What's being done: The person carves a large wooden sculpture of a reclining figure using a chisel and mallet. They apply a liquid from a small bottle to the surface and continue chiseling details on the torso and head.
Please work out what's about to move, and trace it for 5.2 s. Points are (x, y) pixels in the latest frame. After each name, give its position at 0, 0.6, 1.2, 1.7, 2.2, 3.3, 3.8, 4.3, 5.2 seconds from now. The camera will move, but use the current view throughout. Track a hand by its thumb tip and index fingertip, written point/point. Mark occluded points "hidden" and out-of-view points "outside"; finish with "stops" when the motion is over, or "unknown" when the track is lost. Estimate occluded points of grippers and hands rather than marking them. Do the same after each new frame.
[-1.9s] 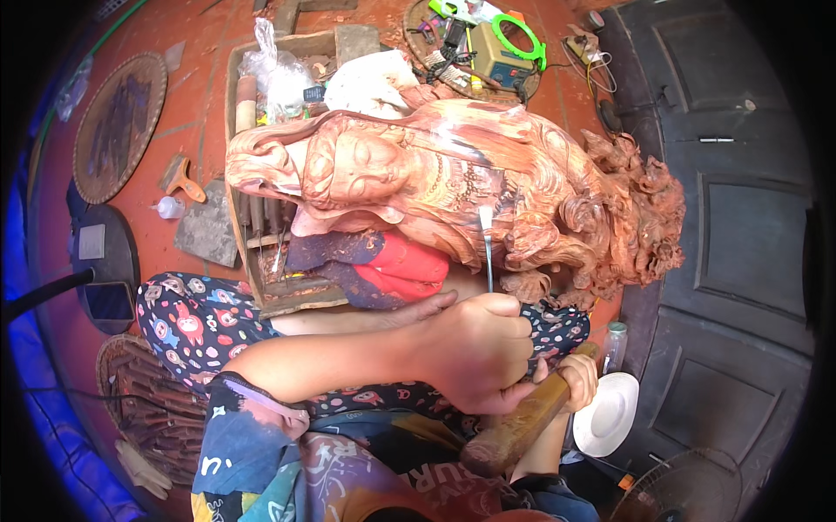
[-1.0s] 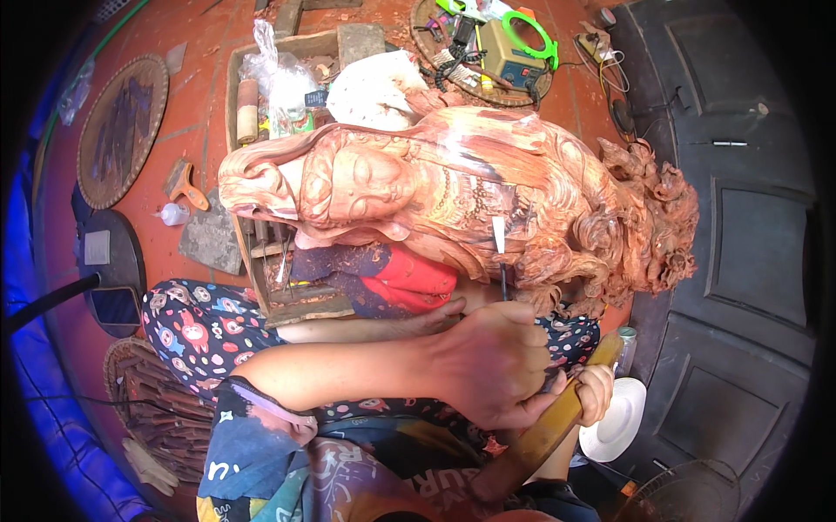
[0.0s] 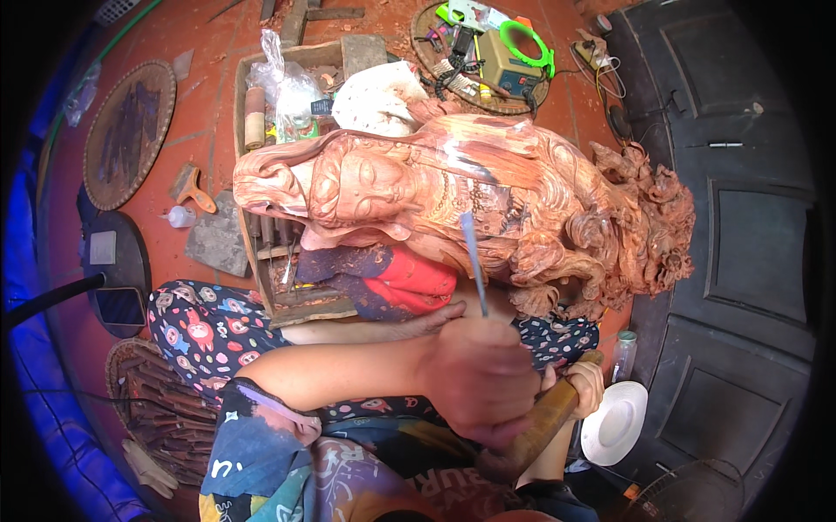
wood-handled steel chisel: (485, 313) (499, 302) (497, 301) (497, 296) (494, 293) (626, 348) (609, 222) (582, 209) (584, 209)
wooden bar mallet: (541, 420) (526, 425) (527, 427) (535, 423) (530, 418) (689, 477) (728, 420) (704, 417) (694, 418)
left hand: (531, 407)/(517, 385) (535, 393)/(510, 380) (535, 397)/(505, 386) (537, 389)/(513, 381) (537, 385)/(503, 380) (703, 439)/(698, 400) (787, 348)/(719, 267) (773, 266)/(694, 231) (765, 264)/(694, 235)
right hand: (549, 366)/(572, 377) (537, 369)/(557, 380) (539, 372)/(560, 384) (549, 367)/(568, 378) (549, 363)/(567, 375) (624, 380)/(642, 376) (664, 365)/(668, 356) (633, 369)/(658, 363) (617, 369)/(648, 361)

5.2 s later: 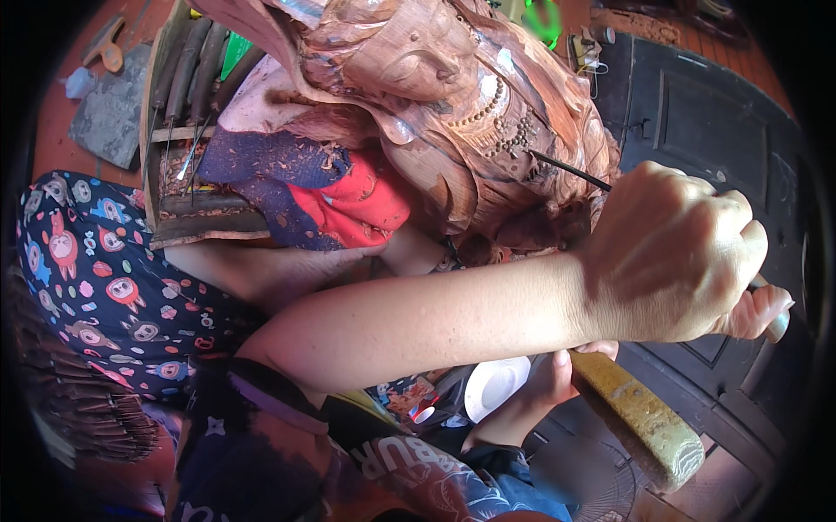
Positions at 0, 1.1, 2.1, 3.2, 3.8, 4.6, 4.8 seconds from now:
wood-handled steel chisel: (611, 189) (605, 173) (611, 184) (618, 276) (454, 291) (461, 243) (463, 238)
wooden bar mallet: (632, 410) (718, 371) (711, 390) (738, 427) (521, 439) (461, 398) (455, 404)
left hand: (761, 311)/(712, 261) (788, 284)/(726, 235) (772, 290)/(716, 254) (737, 437)/(710, 366) (464, 408)/(447, 381) (467, 379)/(447, 353) (448, 378)/(440, 350)
right hand: (559, 349)/(588, 348) (658, 356)/(705, 346) (655, 379)/(693, 364) (662, 409)/(693, 394) (527, 375)/(551, 392) (499, 350)/(512, 371) (500, 350)/(513, 373)

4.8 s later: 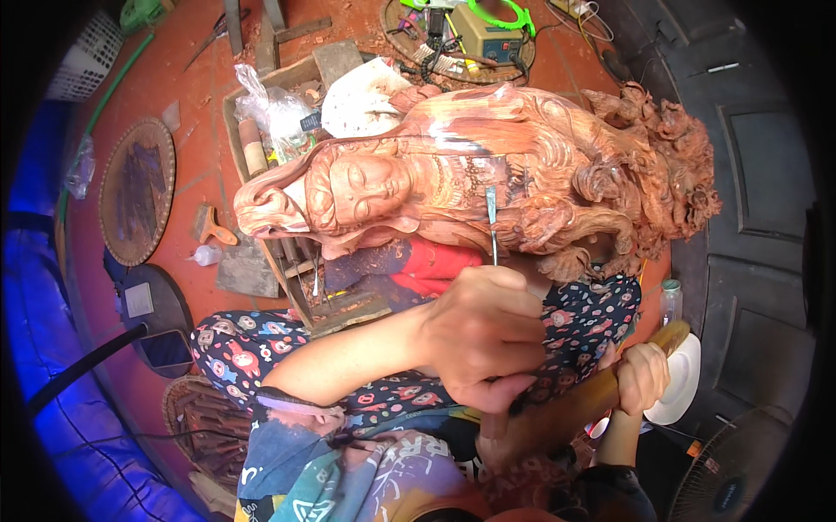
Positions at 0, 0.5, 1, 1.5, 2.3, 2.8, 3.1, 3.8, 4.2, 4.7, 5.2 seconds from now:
wood-handled steel chisel: (496, 268) (465, 293) (510, 289) (513, 281) (507, 286) (509, 280) (508, 282) (506, 272) (506, 273) (504, 265) (509, 278)
wooden bar mallet: (575, 405) (562, 419) (559, 404) (555, 402) (562, 414) (565, 407) (560, 407) (578, 408) (571, 410) (578, 414) (567, 405)
left hand: (521, 379)/(504, 358) (511, 411)/(495, 382) (533, 399)/(515, 366) (543, 390)/(528, 359) (540, 388)/(527, 363) (541, 384)/(526, 360) (539, 382)/(525, 359) (543, 382)/(525, 358) (538, 381)/(518, 356) (536, 382)/(519, 354) (538, 388)/(522, 358)
right hand: (610, 342)/(623, 361) (588, 353)/(608, 367) (574, 352)/(596, 360) (566, 355)/(588, 361) (572, 358)/(597, 373) (578, 354)/(598, 371) (577, 353)/(596, 368) (595, 352)/(613, 370) (596, 351)/(613, 368) (599, 347)/(617, 365) (583, 345)/(607, 359)

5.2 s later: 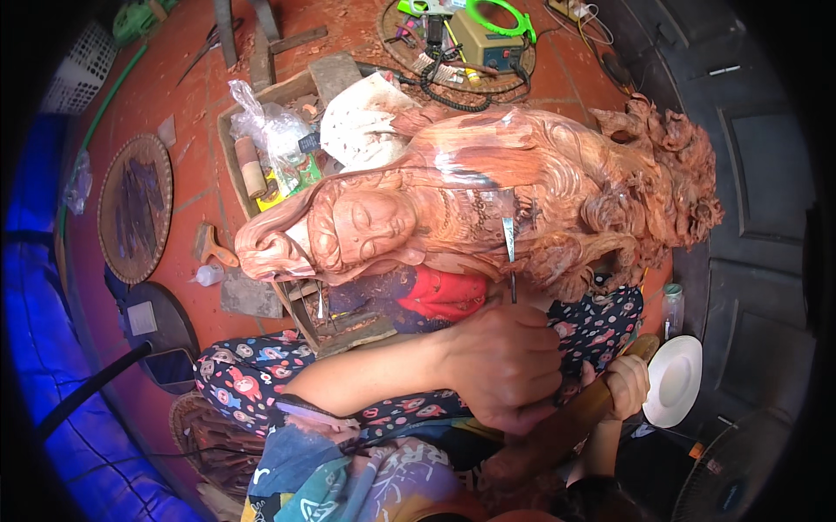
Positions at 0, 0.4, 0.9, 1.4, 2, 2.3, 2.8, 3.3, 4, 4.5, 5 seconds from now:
wood-handled steel chisel: (515, 303) (518, 302) (512, 294) (512, 288) (517, 299) (511, 297) (506, 297) (502, 297) (503, 292) (497, 285) (502, 281)
wooden bar mallet: (570, 420) (567, 422) (568, 421) (564, 424) (555, 430) (554, 427) (547, 429) (539, 434) (542, 444) (529, 443) (523, 436)
left hand: (542, 410)/(527, 382) (556, 409)/(532, 385) (547, 405)/(524, 380) (535, 410)/(514, 379) (545, 411)/(520, 386) (525, 421)/(505, 394) (524, 404)/(515, 385) (516, 415)/(504, 387) (523, 403)/(509, 380) (499, 406)/(492, 373) (508, 398)/(491, 372)
right hand: (586, 361)/(610, 375) (584, 363)/(603, 379) (594, 367)/(611, 386) (586, 370)/(605, 388) (575, 372)/(598, 387) (568, 374)/(593, 386) (560, 380)/(584, 390) (553, 388)/(576, 397) (567, 387)/(593, 403) (565, 396)/(589, 413) (558, 393)/(581, 404)

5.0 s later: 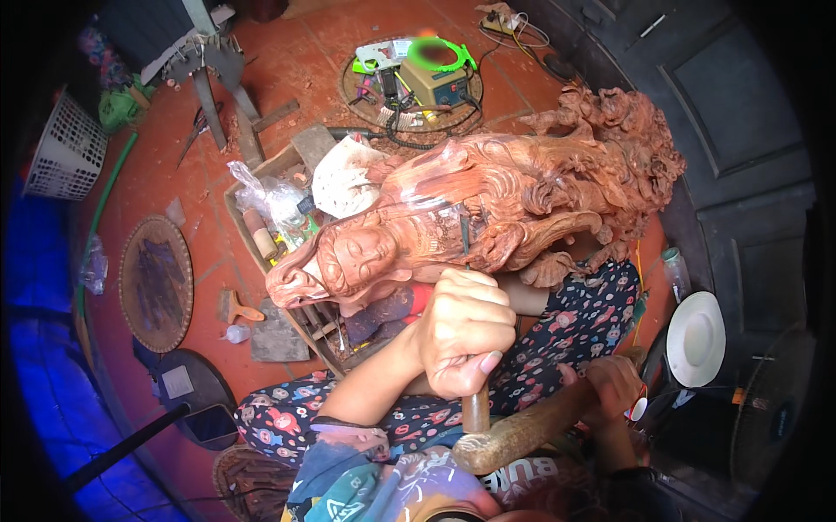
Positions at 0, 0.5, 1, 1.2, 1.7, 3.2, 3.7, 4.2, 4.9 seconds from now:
wood-handled steel chisel: (468, 274) (468, 312) (313, 199) (351, 163) (360, 217) (367, 190) (426, 325) (528, 328) (500, 305)
wooden bar mallet: (542, 418) (542, 402) (536, 392) (541, 384) (537, 374) (536, 365) (556, 364) (566, 382) (582, 414)
left hand: (495, 363)/(481, 351) (485, 419)/(484, 384) (191, 186)/(240, 106) (263, 115)/(302, 80) (262, 179)/(309, 227) (252, 148)/(299, 219) (490, 363)/(465, 306) (573, 400)/(565, 382) (542, 388)/(517, 369)
right hand: (565, 371)/(588, 374) (554, 373)/(571, 372) (558, 383)/(556, 371) (564, 383)/(562, 368) (560, 375)/(558, 359) (555, 372)/(557, 354) (555, 372)/(555, 352) (566, 377)/(568, 362) (561, 378)/(560, 359)

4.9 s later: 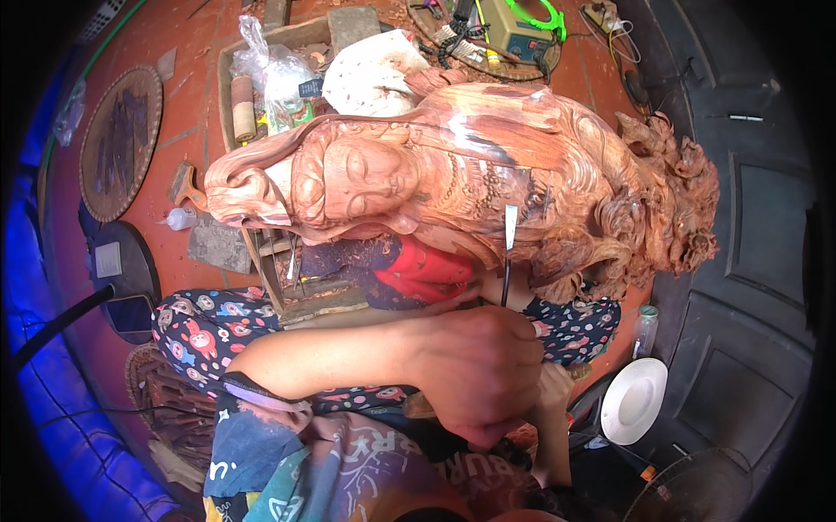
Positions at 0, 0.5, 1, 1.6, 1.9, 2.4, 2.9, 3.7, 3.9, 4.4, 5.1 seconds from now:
wood-handled steel chisel: (503, 305) (505, 300) (507, 293) (520, 289) (502, 317) (507, 298) (509, 296) (505, 297) (502, 292) (511, 286) (513, 304)
wooden bar mallet: (520, 437) (524, 427) (541, 417) (545, 426) (548, 424) (528, 423) (526, 431) (528, 430) (526, 425) (536, 421) (531, 419)
left hand: (510, 419)/(493, 389) (521, 419)/(506, 389) (532, 410)/(507, 385) (566, 398)/(541, 383) (545, 432)/(548, 400) (528, 414)/(515, 384) (528, 419)/(511, 388) (522, 420)/(511, 392) (527, 412)/(505, 390) (540, 406)/(523, 386) (535, 415)/(515, 393)
right hand: (514, 391)/(521, 372) (545, 381)/(556, 381) (560, 361)/(583, 379) (558, 364)/(584, 377) (551, 368)/(578, 379) (541, 370)/(565, 377) (538, 373)/(562, 379) (545, 379)/(568, 391) (543, 374)/(571, 389) (548, 368)/(573, 380) (531, 372)/(560, 380)

